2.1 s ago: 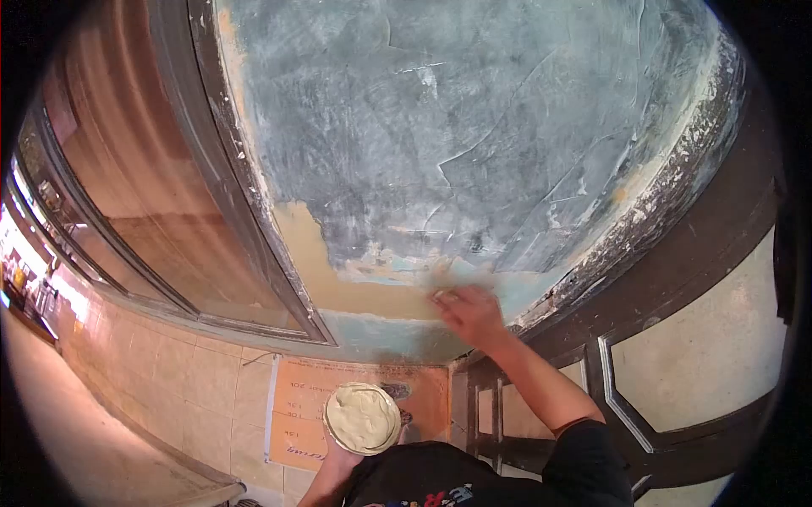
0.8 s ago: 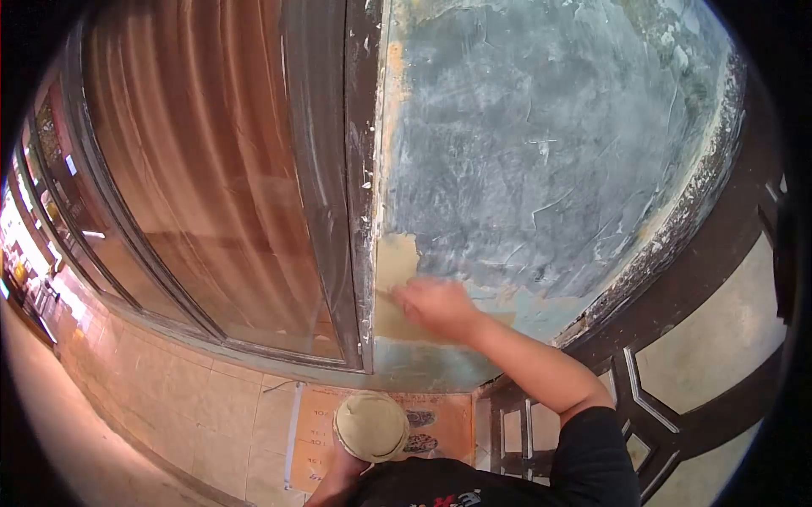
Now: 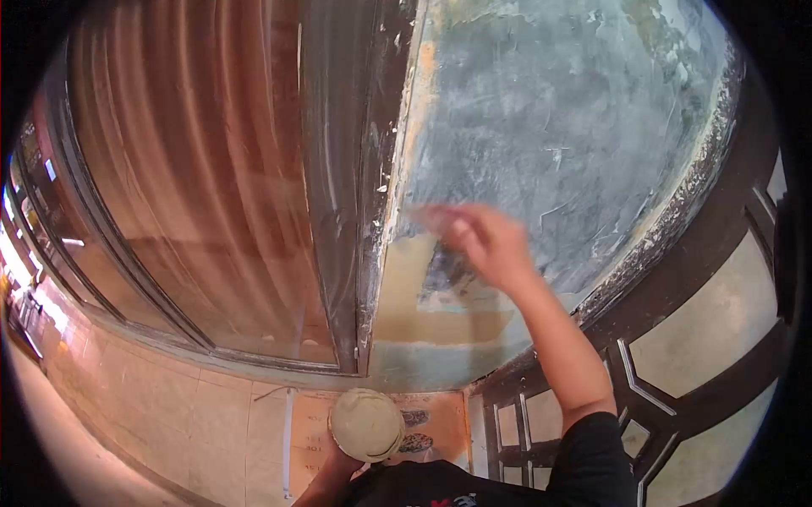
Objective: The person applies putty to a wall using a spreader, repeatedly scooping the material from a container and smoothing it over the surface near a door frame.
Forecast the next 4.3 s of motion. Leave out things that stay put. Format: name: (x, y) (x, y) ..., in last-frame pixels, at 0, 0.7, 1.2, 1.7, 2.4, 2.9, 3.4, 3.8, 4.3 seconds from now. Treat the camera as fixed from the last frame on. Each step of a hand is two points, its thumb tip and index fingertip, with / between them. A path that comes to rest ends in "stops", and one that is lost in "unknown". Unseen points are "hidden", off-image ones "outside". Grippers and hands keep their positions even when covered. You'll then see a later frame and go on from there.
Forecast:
round tub of cream putty: (367, 425) (364, 408) (395, 397) (430, 392) (479, 395) (470, 402) (461, 408) (415, 404) (371, 399)
red plastic putty spreader: (435, 218) (419, 372) (463, 368) (498, 348) (521, 335) (521, 358) (486, 362) (460, 334) (425, 265)
left hand: (380, 445)/(359, 403) (365, 433)/(360, 384) (358, 391)/(388, 368) (392, 392)/(417, 363) (440, 393)/(468, 366) unknown
right hand: (461, 224)/(460, 210) (445, 381)/(438, 370) (486, 381)/(477, 368) (513, 376)/(506, 369) (536, 366)/(533, 363) (535, 379)/(532, 375) (501, 386)/(493, 375) (475, 343)/(476, 335) (448, 273)/(447, 266)

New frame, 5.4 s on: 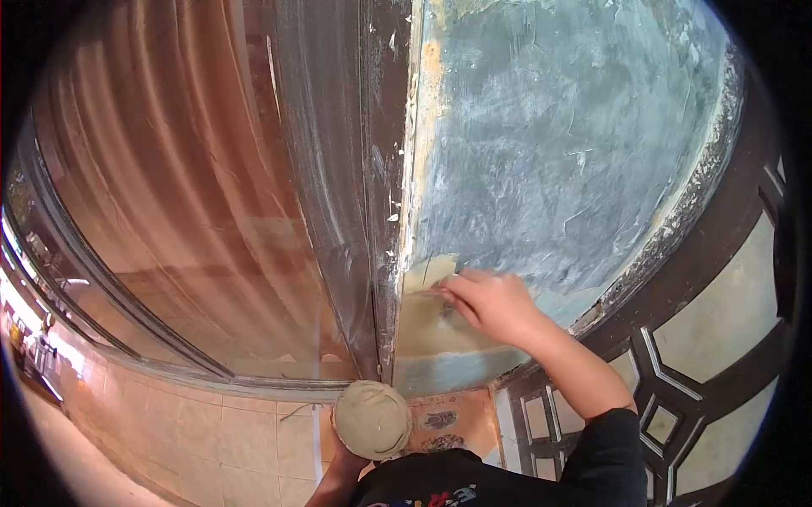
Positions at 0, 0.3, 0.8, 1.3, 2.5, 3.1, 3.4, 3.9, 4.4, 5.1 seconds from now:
red plastic putty spreader: (434, 290) (431, 286) (431, 299) (432, 284) (484, 227) (462, 275) (422, 351) (482, 291) (426, 391) (426, 377)
left hand: (392, 442)/(368, 393) (359, 430)/(368, 395) (332, 408)/(367, 393) (358, 416)/(368, 394) (350, 418)/(372, 397) (364, 417)/(372, 392) (377, 432)/(368, 400) (390, 443)/(366, 402) (382, 446)/(352, 406) (367, 435)/(353, 413)
right hand: (457, 291)/(459, 286) (457, 286)/(457, 277) (447, 304)/(447, 298) (446, 300)/(434, 290) (509, 236)/(510, 224) (490, 291)/(487, 285) (444, 362)/(438, 355) (496, 305)/(495, 296) (435, 391)/(437, 389) (434, 376)/(429, 378)

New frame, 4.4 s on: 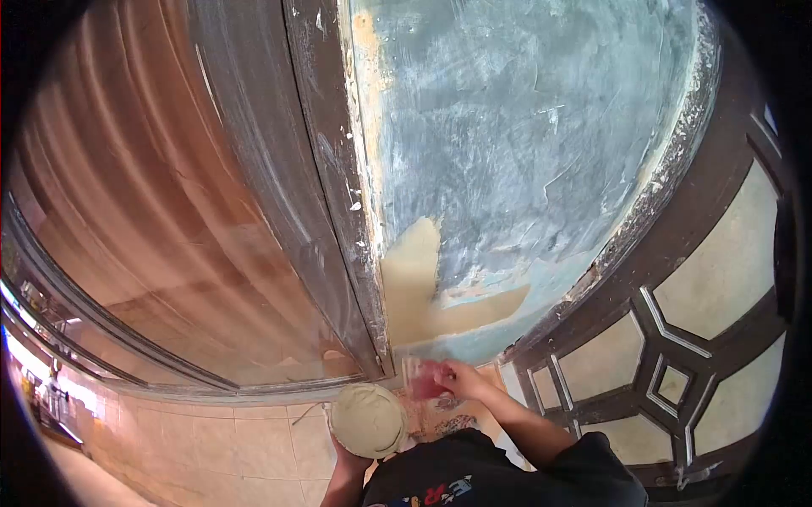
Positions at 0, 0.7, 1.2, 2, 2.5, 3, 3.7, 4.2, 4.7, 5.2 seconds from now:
round tub of cream putty: (368, 421) (367, 428) (417, 406) (493, 378) (506, 376) (516, 373) (519, 375) (515, 377) (475, 394) (409, 409)
red plastic putty spreader: (426, 378) (427, 363) (448, 329) (533, 321) (560, 303) (569, 298) (553, 314) (547, 326) (527, 313) (433, 276)
left hand: (388, 440)/(352, 404) (370, 433)/(353, 411) (434, 421)/(409, 388) (456, 378)/(483, 350) unknown
right hand: (436, 377)/(437, 374) (434, 360)/(430, 363) (459, 330)/(461, 330) (546, 320)/(546, 315) (570, 323)/(573, 312) (580, 316)/(583, 302) (561, 339)/(562, 334) (558, 322)/(561, 314) (542, 300)/(536, 289) (454, 277)/(453, 268)

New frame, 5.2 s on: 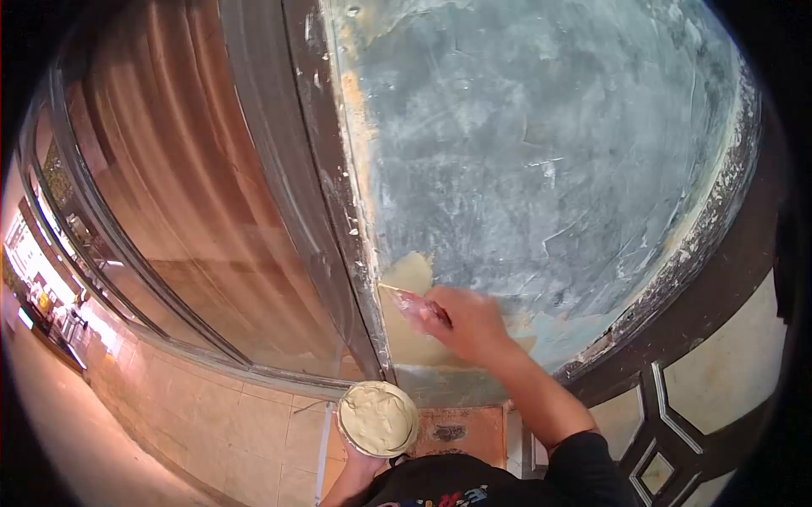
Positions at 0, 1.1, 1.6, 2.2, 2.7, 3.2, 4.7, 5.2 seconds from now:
round tub of cream putty: (377, 420) (342, 395) (338, 396) (341, 399) (336, 402) (335, 409) (334, 415) (334, 416)
red plastic putty spreader: (412, 305) (374, 286) (374, 288) (367, 244) (385, 323) (385, 316) (388, 362) (381, 284)
left hand: (335, 410)/(369, 391) (343, 405)/(336, 371) (332, 399)/(333, 372) (320, 397)/(336, 376) (313, 399)/(332, 381) (347, 427)/(320, 389) (314, 411)/(327, 395) (332, 415)/(327, 395)
right hand: (431, 310)/(434, 303) (405, 299)/(398, 289) (403, 295)/(391, 286) (393, 267)/(390, 259) (400, 336)/(402, 325) (401, 323)/(398, 317) (403, 372)/(399, 368) (399, 299)/(391, 294)

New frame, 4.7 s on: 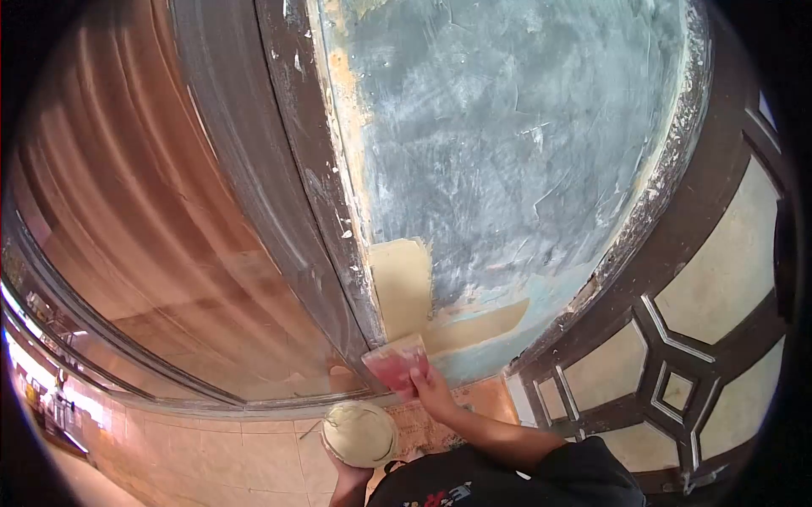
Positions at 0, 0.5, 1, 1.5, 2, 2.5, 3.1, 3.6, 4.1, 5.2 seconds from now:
round tub of cream putty: (359, 433) (361, 434) (358, 433) (356, 436) (360, 436) (367, 434) (366, 434) (376, 432) (370, 434) (392, 433)
red plastic putty spreader: (396, 363) (383, 284) (382, 296) (401, 369) (405, 368) (386, 287) (422, 388) (384, 295) (385, 277) (472, 336)
left hand: (339, 435)/(344, 415) (359, 434)/(345, 415) (368, 438)/(339, 417) (370, 440)/(337, 419) (372, 438)/(351, 419) (352, 426)/(353, 412) (362, 433)/(350, 416) (393, 436)/(370, 411) (372, 436)/(354, 414) (415, 446)/(376, 415)
right hand: (414, 369)/(408, 366) (407, 296)/(394, 292) (405, 303)/(394, 298) (416, 367)/(410, 365) (424, 372)/(419, 369) (410, 299)/(399, 292) (433, 387)/(427, 389) (409, 307)/(399, 295) (408, 291)/(397, 285) (483, 336)/(484, 338)

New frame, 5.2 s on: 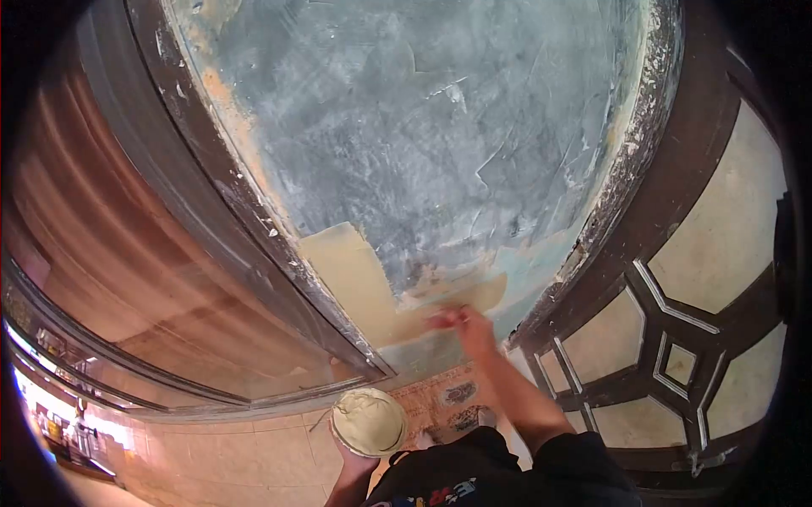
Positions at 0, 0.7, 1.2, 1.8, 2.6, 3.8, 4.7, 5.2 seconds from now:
round tub of cream putty: (368, 422) (434, 403) (485, 368) (496, 363) (472, 378) (448, 381) hidden hidden
red plastic putty spreader: (444, 318) (499, 325) (536, 326) (535, 307) (494, 308) (483, 307) (488, 311) (519, 319)
left hand: (391, 435)/(352, 405) (398, 410)/(427, 376) (451, 364)/(478, 337) (466, 360)/(492, 335) (475, 388)/(457, 361) (450, 388)/(428, 366) unknown
right hand: (455, 317)/(458, 319) (508, 324)/(512, 312) (544, 323)/(542, 306) (543, 315)/(545, 297) (509, 303)/(504, 307) (496, 301)/(491, 304) (501, 305)/(499, 310) (526, 317)/(528, 312)

